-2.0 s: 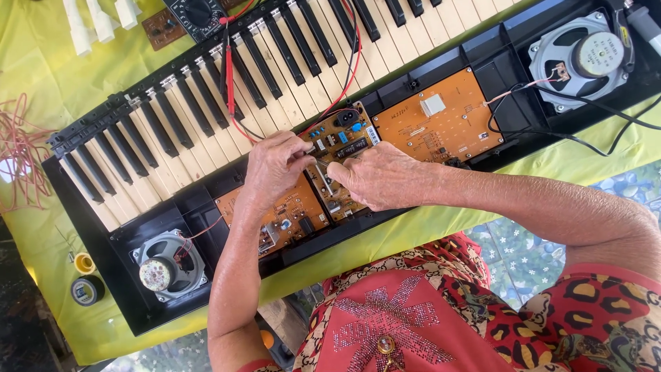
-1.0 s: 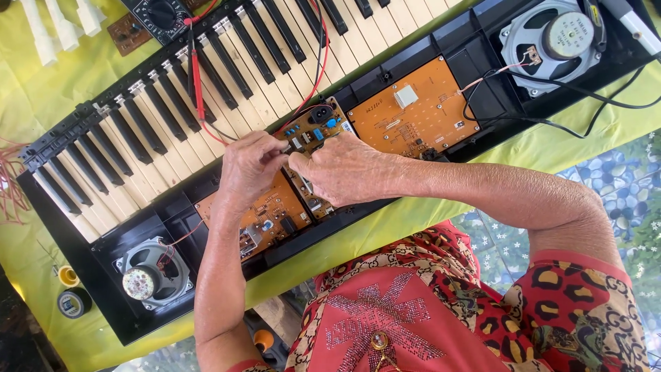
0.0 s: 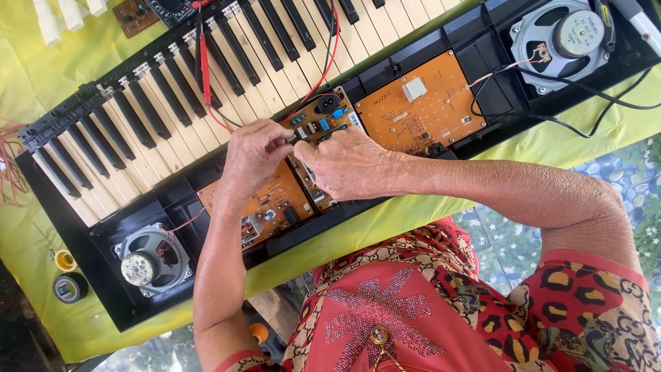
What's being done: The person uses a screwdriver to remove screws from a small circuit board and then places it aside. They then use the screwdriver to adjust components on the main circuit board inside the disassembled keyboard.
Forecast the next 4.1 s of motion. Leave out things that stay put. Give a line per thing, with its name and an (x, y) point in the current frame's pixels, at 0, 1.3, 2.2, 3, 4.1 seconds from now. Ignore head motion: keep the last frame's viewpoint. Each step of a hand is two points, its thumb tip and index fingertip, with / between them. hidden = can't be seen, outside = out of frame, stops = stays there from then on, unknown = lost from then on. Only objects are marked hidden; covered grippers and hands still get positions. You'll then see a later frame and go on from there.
clear-handled tester screwdriver: hidden (309, 158) (321, 163) (321, 164) (328, 164)
right hand: (323, 171)/(311, 156) (325, 171)/(319, 160) (334, 180)/(334, 173) (333, 182)/(334, 172) (326, 169)/(320, 159)

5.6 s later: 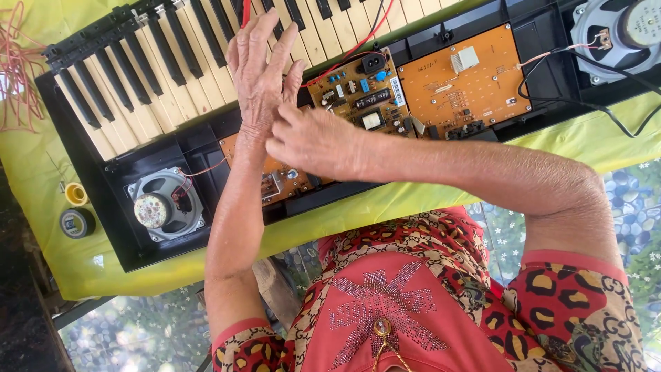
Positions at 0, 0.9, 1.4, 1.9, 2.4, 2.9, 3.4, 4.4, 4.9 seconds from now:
clear-handled tester screwdriver: hidden (318, 118) (321, 114) (335, 88) (350, 75) (364, 48) (361, 38) (367, 35) (357, 62)
left hand: (304, 60)/(294, 24) (338, 89)/(311, 27) (339, 89)/(310, 31) (335, 80)/(312, 28) (340, 85)/(315, 28) (333, 77)/(335, 95) (342, 91)/(329, 102) (348, 82)/(353, 90) (356, 89)/(352, 97)
right hand: (297, 143)/(287, 140) (296, 138)/(291, 146) (276, 154)/(293, 150) (330, 51)/(324, 70) (376, 4)/(350, 37) outside/(372, 16) (365, 16)/(350, 2) (370, 14)/outside (350, 43)/(353, 27)

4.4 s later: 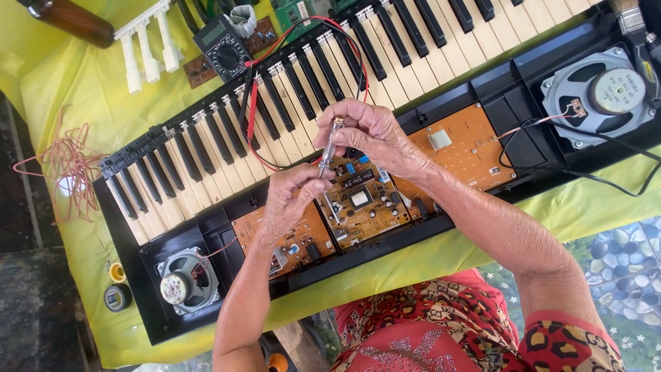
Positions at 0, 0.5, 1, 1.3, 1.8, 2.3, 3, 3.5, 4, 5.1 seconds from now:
clear-handled tester screwdriver: (329, 150) (328, 166) (331, 169) (330, 173) (328, 174) (327, 178) (323, 182) (321, 182) (323, 183) (323, 172)
left hand: (324, 182)/(331, 184) (332, 185)/(331, 190) (333, 188)/(339, 197) (332, 190)/(338, 200) (330, 193)/(341, 204) (325, 191)/(338, 206) (321, 197)/(332, 209) (322, 197)/(327, 206) (334, 203)/(325, 206) (336, 196)/(321, 199)
right hand: (329, 136)/(319, 125) (319, 153)/(322, 139) (320, 155)/(326, 137) (320, 151)/(319, 140) (324, 150)/(315, 148) (318, 154)/(324, 150) (318, 152)/(326, 152) (317, 149)/(321, 149) (321, 150)/(316, 148) (331, 149)/(314, 144)

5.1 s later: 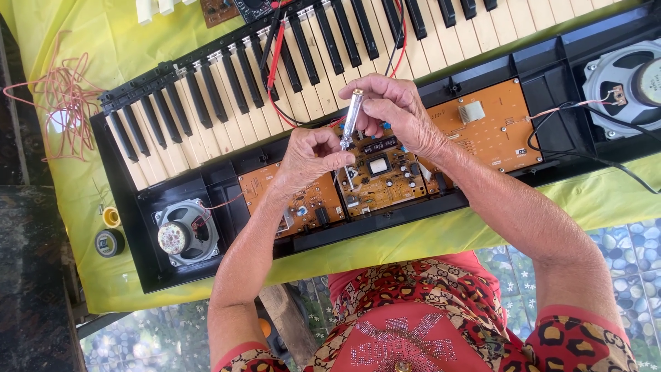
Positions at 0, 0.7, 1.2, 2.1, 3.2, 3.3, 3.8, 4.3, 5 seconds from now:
clear-handled tester screwdriver: (348, 129) (346, 122) (351, 122) (431, 50) (433, 63) (432, 63) (433, 64) (433, 62) (426, 62)
left hand: (358, 157)/(340, 159) (355, 143)/(338, 151) (351, 137)/(343, 144) (359, 136)/(358, 137) (391, 125)/(388, 111) (392, 124)/(385, 113) (389, 125)/(384, 114) (387, 122)/(385, 114) (378, 122)/(383, 114)
right hand: (362, 103)/(344, 96) (351, 114)/(342, 110) (347, 118)/(352, 109) (435, 12)/(429, 20) (436, 56)/(428, 47) (434, 58)/(427, 48) (431, 64)/(433, 51) (425, 67)/(430, 46) (421, 63)/(427, 42)

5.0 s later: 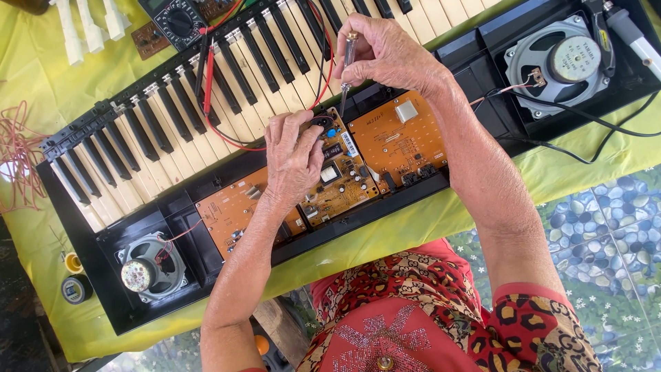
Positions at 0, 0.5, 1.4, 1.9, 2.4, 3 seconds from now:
clear-handled tester screwdriver: (346, 74) (344, 79) (350, 74) (349, 70) (353, 57) (358, 64)
left hand: (315, 136)/(318, 128) (325, 141)/(317, 130) (309, 155)/(319, 132) (305, 156)/(318, 132) (303, 158)/(318, 133) (305, 162)/(318, 134)
right hand: (343, 75)/(342, 56) (335, 81)/(337, 67) (341, 68)/(344, 61) (339, 59)/(345, 57) (347, 47)/(352, 43) (353, 45)/(355, 48)

